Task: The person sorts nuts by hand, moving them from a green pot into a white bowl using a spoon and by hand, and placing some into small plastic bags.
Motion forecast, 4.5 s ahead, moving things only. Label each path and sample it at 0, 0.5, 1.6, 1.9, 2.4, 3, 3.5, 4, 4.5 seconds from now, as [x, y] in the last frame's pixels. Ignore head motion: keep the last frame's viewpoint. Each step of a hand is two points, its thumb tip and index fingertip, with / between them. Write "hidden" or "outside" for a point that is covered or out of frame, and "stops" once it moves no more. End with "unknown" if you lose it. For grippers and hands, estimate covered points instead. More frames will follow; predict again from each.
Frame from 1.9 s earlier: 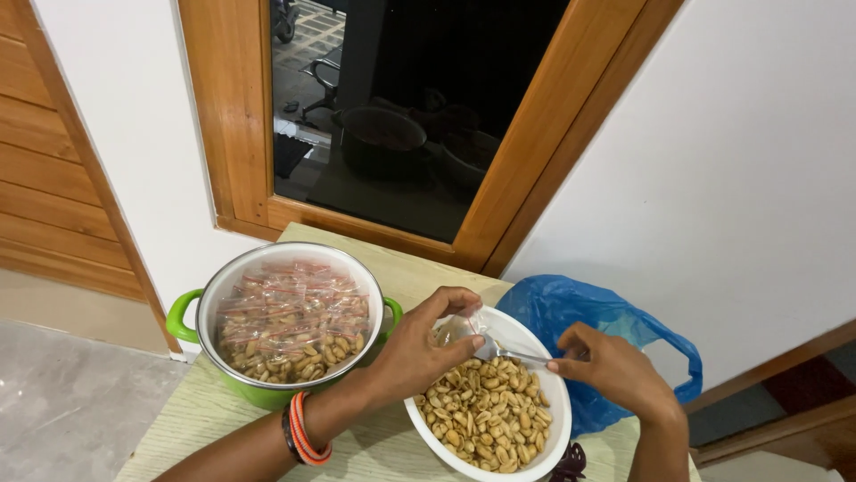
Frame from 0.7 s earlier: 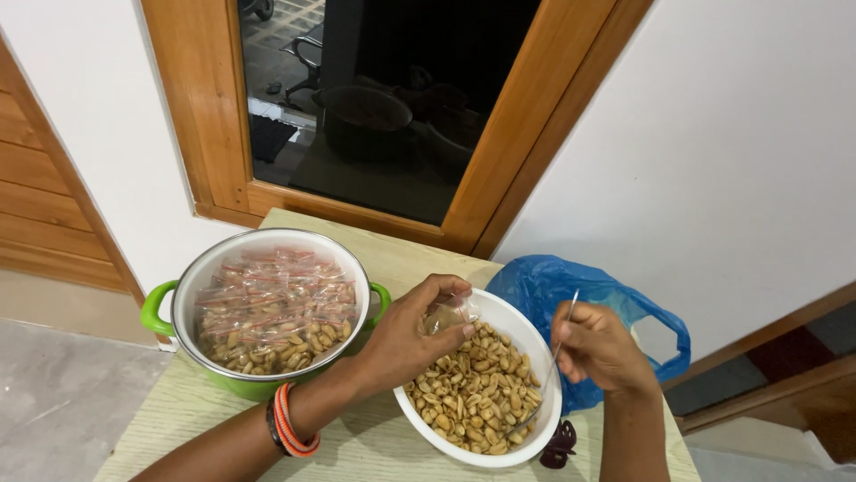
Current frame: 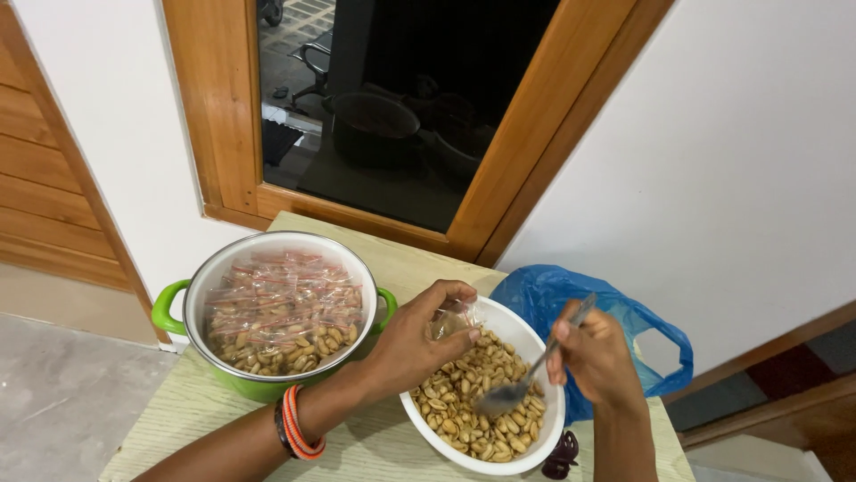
metal spoon: [532, 370] [482, 382] [507, 347] [483, 344] [511, 322] [512, 310] [540, 329] [555, 363] [562, 346]
left hand: [475, 334]/[474, 300] [475, 330]/[471, 298] [472, 320]/[464, 284] [470, 319]/[463, 283] [470, 319]/[462, 284] [472, 322]/[464, 287] stops
right hand: [555, 326]/[560, 342] [495, 360]/[487, 363] [532, 338]/[527, 338] [490, 348]/[486, 340] [527, 323]/[523, 318] [532, 301]/[535, 305] [551, 324]/[548, 340] [545, 313]/[559, 357] [568, 299]/[565, 339]

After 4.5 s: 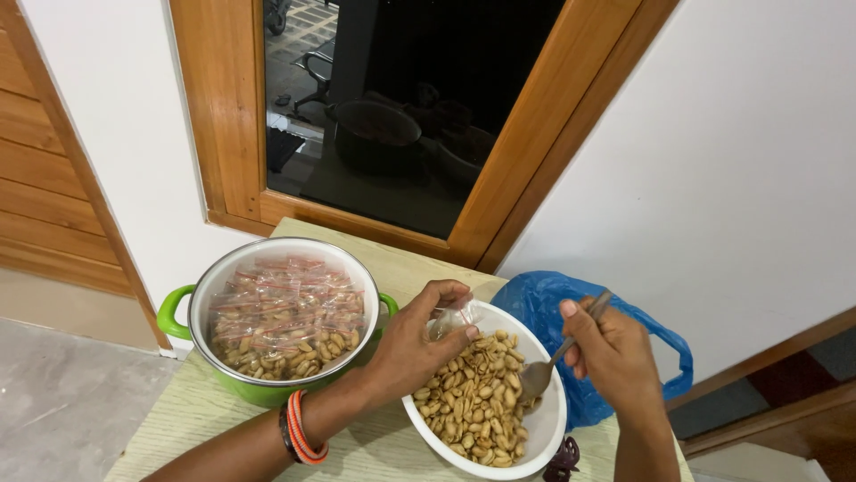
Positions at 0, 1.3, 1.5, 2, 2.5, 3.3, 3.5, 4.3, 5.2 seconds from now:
metal spoon: [562, 351] [532, 322] [527, 336] [529, 341] [568, 318] [550, 317] [568, 314] [521, 332] [540, 311]
small clear zip bag: [452, 320] [457, 326] [454, 329] [456, 329] [461, 331] stops
left hand: [474, 331]/[466, 295] [477, 340]/[470, 299] [478, 343]/[469, 299] [477, 344]/[470, 298] [480, 356]/[475, 298] [482, 359]/[479, 300] [480, 355]/[478, 299] [476, 346]/[471, 299] [478, 357]/[477, 303]
right hand: [568, 304]/[564, 344] [558, 304]/[540, 316] [544, 313]/[530, 331] [549, 311]/[535, 331] [609, 283]/[588, 304] [579, 297]/[561, 311] [607, 293]/[581, 309] [554, 303]/[534, 319] [591, 272]/[567, 289]

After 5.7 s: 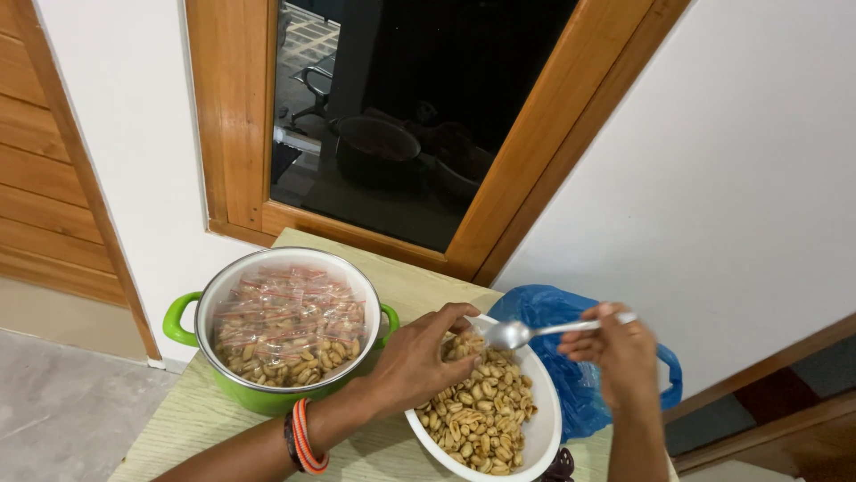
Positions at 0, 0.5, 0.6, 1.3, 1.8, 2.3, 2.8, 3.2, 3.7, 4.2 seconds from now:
metal spoon: [551, 329] [514, 354] [510, 354] hidden hidden hidden hidden hidden hidden hidden
small clear zip bag: [463, 344] [461, 345] [461, 345] [460, 348] [470, 348] [471, 341] [471, 336] [470, 342] [475, 342] [476, 357]
left hand: [476, 362]/[475, 311] [474, 363]/[477, 316] [473, 359]/[477, 317] [471, 366]/[485, 319] [474, 359]/[479, 315] [474, 352]/[474, 314] [471, 347]/[470, 307] [474, 357]/[476, 316] [474, 356]/[474, 313] [477, 345]/[476, 347]
right hand: [605, 309]/[584, 317] [554, 331]/[547, 347] [572, 327]/[566, 331] [469, 358]/[471, 356] [489, 350]/[486, 347] [498, 339]/[491, 337] [500, 341]/[492, 331] [488, 346]/[490, 350] [507, 331]/[498, 330] [489, 345]/[486, 346]

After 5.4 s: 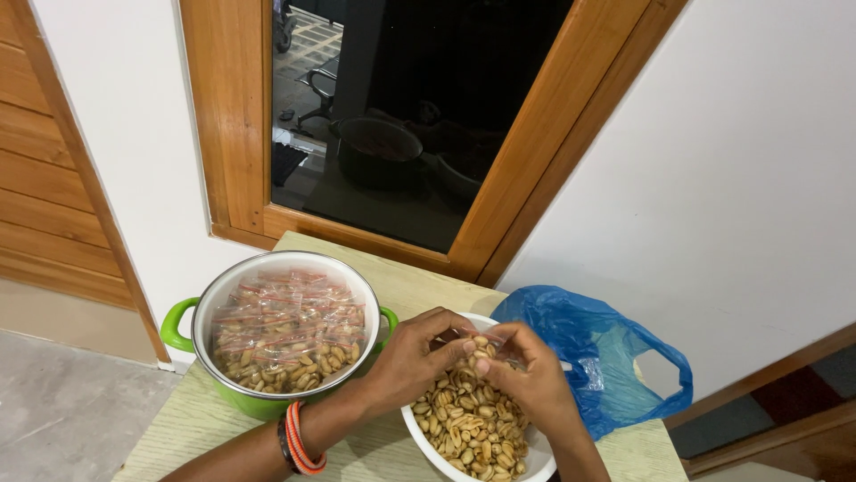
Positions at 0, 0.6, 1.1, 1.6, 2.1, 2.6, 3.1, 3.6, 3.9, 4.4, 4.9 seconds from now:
small clear zip bag: [480, 352] [477, 349] [480, 347] [478, 348] [477, 351] [475, 361] [474, 369] [475, 367] [474, 353] [474, 340] [477, 347]
left hand: [473, 341]/[475, 335] [481, 360]/[480, 326] [483, 370]/[482, 318] [478, 369]/[481, 323] [472, 351]/[470, 324] [472, 351]/[475, 336] [475, 353]/[475, 342] [470, 347]/[470, 335] [472, 351]/[471, 325] [465, 339]/[452, 321] [459, 332]/[458, 320]
right hand: [477, 360]/[485, 343] [481, 358]/[482, 345] [486, 354]/[489, 346] [488, 352]/[491, 348] [494, 347]/[493, 348] [486, 353]/[485, 354] [482, 355]/[479, 358] [486, 351]/[479, 352] [482, 360]/[483, 337] [497, 342]/[495, 344] [505, 337]/[501, 341]

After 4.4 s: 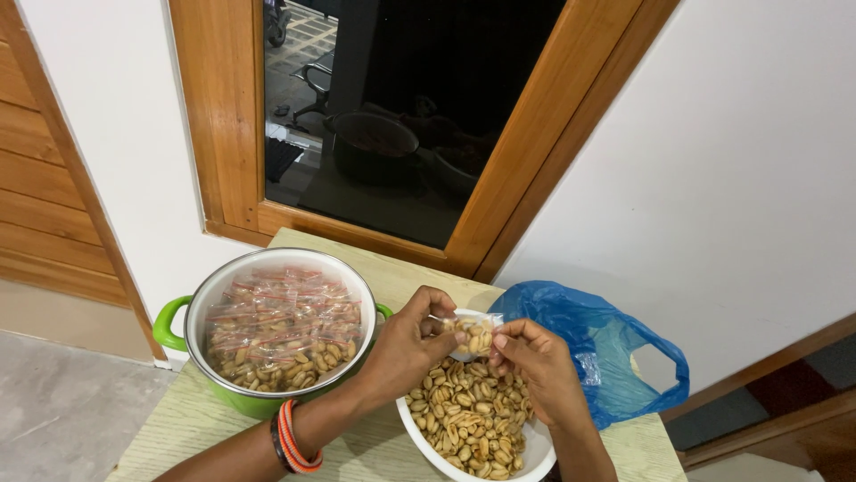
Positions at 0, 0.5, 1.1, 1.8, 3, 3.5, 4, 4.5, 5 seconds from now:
small clear zip bag: [472, 336] [475, 343] [481, 339] [467, 351] [326, 331] [297, 334] [254, 339] [259, 337] [253, 339]
left hand: [463, 335]/[450, 317] [457, 328]/[456, 316] [471, 360]/[473, 318] [477, 364]/[488, 327] [308, 339]/[335, 326] [288, 326]/[316, 306] [215, 345]/[253, 334] [229, 359]/[253, 330] [215, 333]/[252, 329]
right hand: [496, 338]/[493, 340] [503, 332]/[500, 336] [507, 330]/[506, 333] [485, 351]/[483, 354] [504, 325]/[489, 318] stops

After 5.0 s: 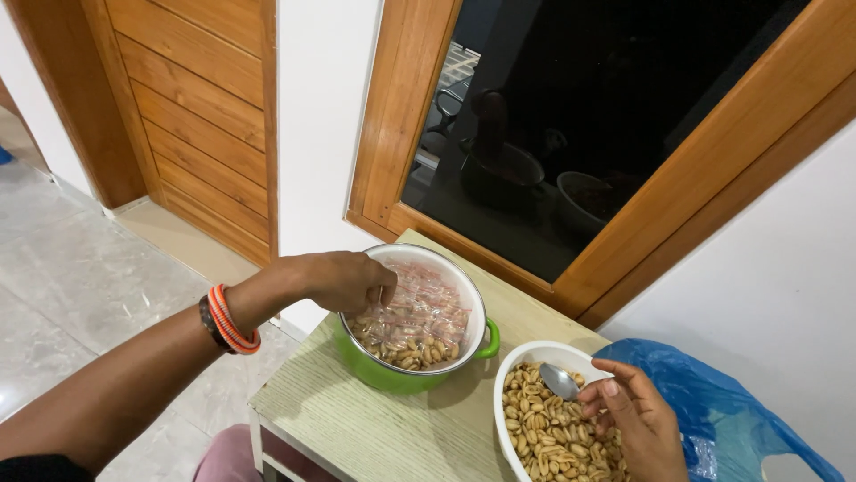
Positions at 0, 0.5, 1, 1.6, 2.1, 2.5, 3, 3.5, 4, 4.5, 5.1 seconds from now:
small clear zip bag: [379, 319] [399, 335] [394, 333] [405, 330] hidden hidden hidden hidden hidden hidden hidden
small clear zip bag: hidden hidden hidden hidden hidden hidden [705, 451] [748, 462] [611, 399] [603, 402] [582, 390]
left hand: [354, 305]/[379, 309] [382, 355]/[397, 336] [393, 335]/[380, 332] [408, 337]/[415, 304] [410, 370]/[438, 308] [407, 355]/[439, 303] [479, 345]/[495, 293] [600, 453]/[625, 407] [633, 407]/[634, 354] [590, 377]/[605, 347] [591, 362]/[598, 332]
right hand: [608, 377]/[594, 365] [605, 381]/[592, 367] [603, 382]/[589, 368] [610, 380]/[595, 366] [791, 405]/[772, 389] [712, 455]/[690, 443] [693, 457]/[713, 451] [752, 443]/[746, 450] [621, 388]/[621, 393] [617, 371]/[604, 380] [602, 389]/[593, 408]

